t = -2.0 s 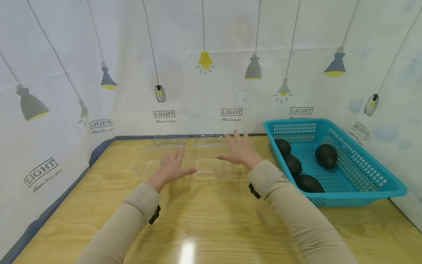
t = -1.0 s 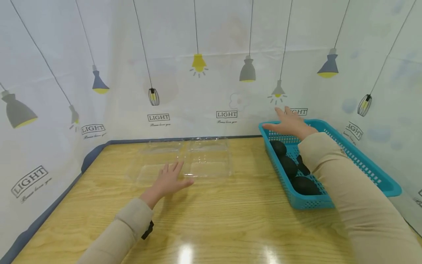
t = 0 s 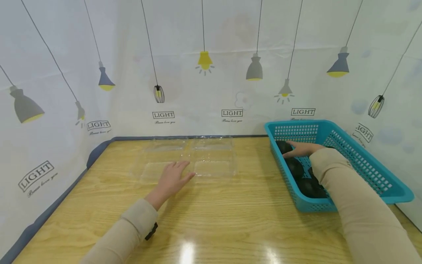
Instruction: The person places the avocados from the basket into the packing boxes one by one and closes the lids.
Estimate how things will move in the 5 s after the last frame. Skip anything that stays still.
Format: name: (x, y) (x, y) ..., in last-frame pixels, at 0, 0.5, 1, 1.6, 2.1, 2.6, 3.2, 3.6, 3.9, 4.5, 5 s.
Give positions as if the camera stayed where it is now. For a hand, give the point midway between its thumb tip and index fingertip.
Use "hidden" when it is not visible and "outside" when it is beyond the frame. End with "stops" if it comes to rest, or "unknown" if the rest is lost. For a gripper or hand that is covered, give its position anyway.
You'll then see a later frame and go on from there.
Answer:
dark green avocado: (284, 147) (284, 147) (282, 146) (281, 145) (280, 145) (281, 146) (282, 146) (289, 142) (291, 136) (279, 123) (249, 123)
right hand: (281, 148) (281, 150) (277, 145) (275, 146) (276, 146) (277, 148) (277, 146) (280, 140) (283, 134) (271, 122) (243, 120)

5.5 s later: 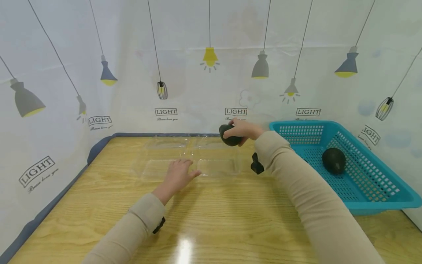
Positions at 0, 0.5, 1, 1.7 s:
dark green avocado: (230, 135) (215, 152) (208, 163) (203, 165)
right hand: (226, 131) (211, 147) (205, 158) (201, 159)

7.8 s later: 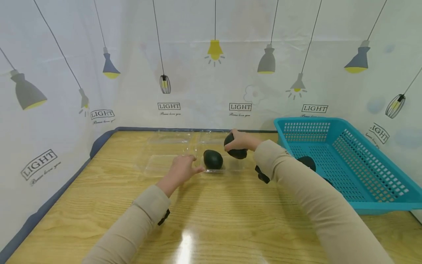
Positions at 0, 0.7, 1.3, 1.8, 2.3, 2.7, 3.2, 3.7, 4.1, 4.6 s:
dark green avocado: (235, 147) (230, 158) stops
right hand: (227, 141) (223, 155) (221, 151) (237, 130) (238, 133) (240, 131) (246, 127) (245, 121) (245, 118) (246, 131)

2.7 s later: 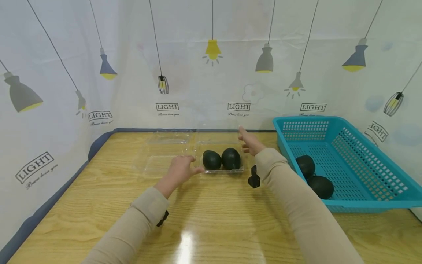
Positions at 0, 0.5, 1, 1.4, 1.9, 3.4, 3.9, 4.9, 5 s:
right hand: (239, 131) (245, 127) (244, 120) (243, 117) (245, 130) (245, 155) (244, 160) stops

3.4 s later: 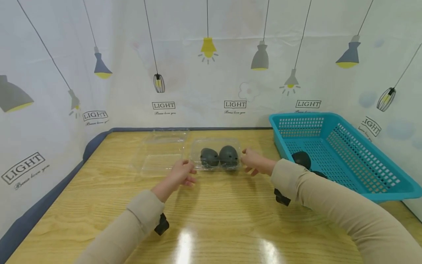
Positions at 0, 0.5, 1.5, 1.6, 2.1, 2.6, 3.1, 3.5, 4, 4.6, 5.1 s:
clear plastic clamshell box: (216, 154) (217, 154) (216, 154) (217, 154) (217, 154) (217, 154) (216, 153) (216, 151) (214, 142) (213, 133) (214, 131)
left hand: (194, 161) (195, 163) (196, 165) (195, 166) (193, 166) (193, 162) (182, 161) (177, 166) (176, 166) (177, 169) (178, 174)
right hand: (241, 153) (241, 157) (240, 159) (239, 159) (239, 162) (240, 161) (226, 159) (223, 159) (222, 149) (223, 140) (222, 138)

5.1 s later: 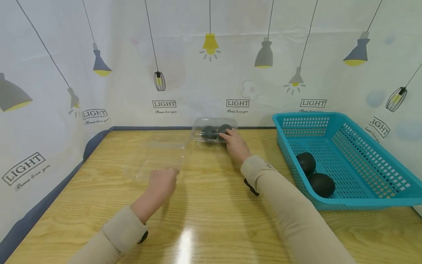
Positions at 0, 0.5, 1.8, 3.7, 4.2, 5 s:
dark green avocado: (306, 163) (306, 163) (306, 163) hidden hidden (309, 149)
clear plastic clamshell box: (160, 158) (167, 168) (204, 184) (224, 180) stops
left hand: (178, 174) (186, 187) (230, 204) (223, 186) (199, 184) (202, 188)
right hand: (223, 137) (224, 136) (287, 131) unknown

